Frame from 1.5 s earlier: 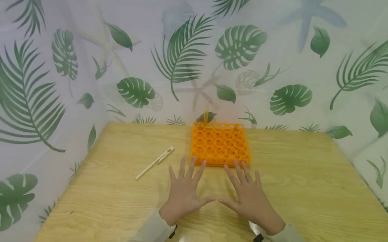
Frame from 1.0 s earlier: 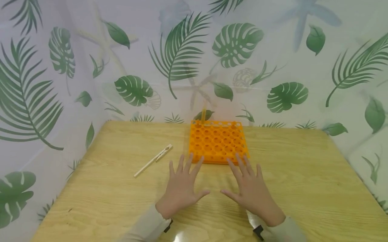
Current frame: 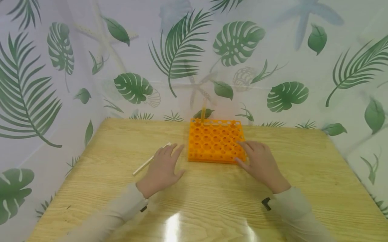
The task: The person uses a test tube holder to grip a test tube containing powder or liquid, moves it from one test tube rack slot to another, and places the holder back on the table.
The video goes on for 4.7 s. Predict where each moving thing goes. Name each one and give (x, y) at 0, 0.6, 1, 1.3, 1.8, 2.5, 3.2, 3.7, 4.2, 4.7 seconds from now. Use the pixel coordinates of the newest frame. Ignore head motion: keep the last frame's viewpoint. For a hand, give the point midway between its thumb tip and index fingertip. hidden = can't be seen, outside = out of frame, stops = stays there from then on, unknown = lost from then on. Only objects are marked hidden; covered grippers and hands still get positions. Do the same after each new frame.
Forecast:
wooden test tube holder: (150, 160) (150, 160) (158, 154) (157, 154) (158, 154) (160, 153) (162, 152) (163, 151) (161, 150) (165, 137)
left hand: (191, 155) (173, 149) (165, 152) (164, 154) (164, 154) (164, 154) (165, 155) (164, 154) (162, 153) (165, 141)

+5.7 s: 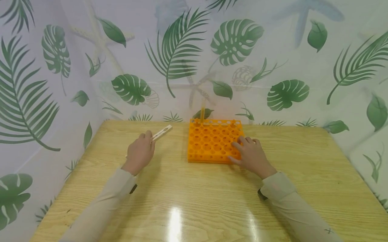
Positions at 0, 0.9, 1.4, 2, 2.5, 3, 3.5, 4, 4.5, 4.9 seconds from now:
wooden test tube holder: (156, 136) (155, 136) (156, 135) (157, 130) (161, 121) (168, 110) (175, 108) (181, 106) (187, 103) (190, 101)
left hand: (162, 139) (162, 138) (164, 138) (163, 137) (166, 129) (173, 120) (179, 117) (185, 116) (191, 113) (194, 111)

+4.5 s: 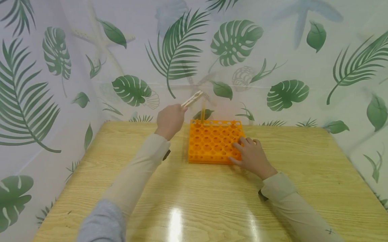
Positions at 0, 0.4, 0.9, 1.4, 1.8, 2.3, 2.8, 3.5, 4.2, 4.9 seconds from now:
wooden test tube holder: (187, 104) (190, 102) (191, 101) (193, 100) (193, 102) (193, 104) (193, 105) (194, 108) (193, 111) (193, 113)
left hand: (191, 114) (194, 112) (195, 110) (195, 109) (196, 111) (196, 112) (196, 113) (197, 115) (197, 119) (197, 120)

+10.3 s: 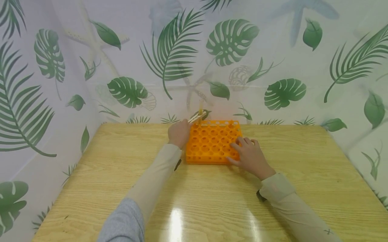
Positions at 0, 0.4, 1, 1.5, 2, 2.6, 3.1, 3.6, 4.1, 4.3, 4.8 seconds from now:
left hand: (196, 126) (196, 125) (195, 124) (195, 123) (195, 123) (195, 122) (193, 122) (192, 124) (190, 127) (189, 128) (189, 130)

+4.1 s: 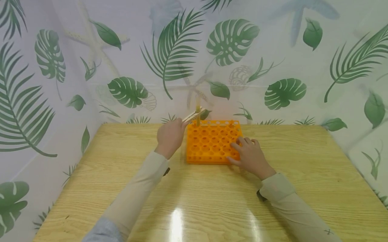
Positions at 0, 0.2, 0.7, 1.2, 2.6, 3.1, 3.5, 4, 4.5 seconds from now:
wooden test tube holder: (188, 118) (187, 119) (186, 122) (185, 124) (184, 139) (186, 142) (187, 143) (189, 145) (189, 147)
test tube with yellow contents: (198, 111) (197, 112) (197, 114) (196, 117) (195, 131) (197, 134) (199, 135) (200, 137) (200, 139)
left hand: (191, 127) (190, 128) (189, 130) (187, 133) (184, 148) (187, 150) (189, 151) (190, 153) (190, 154)

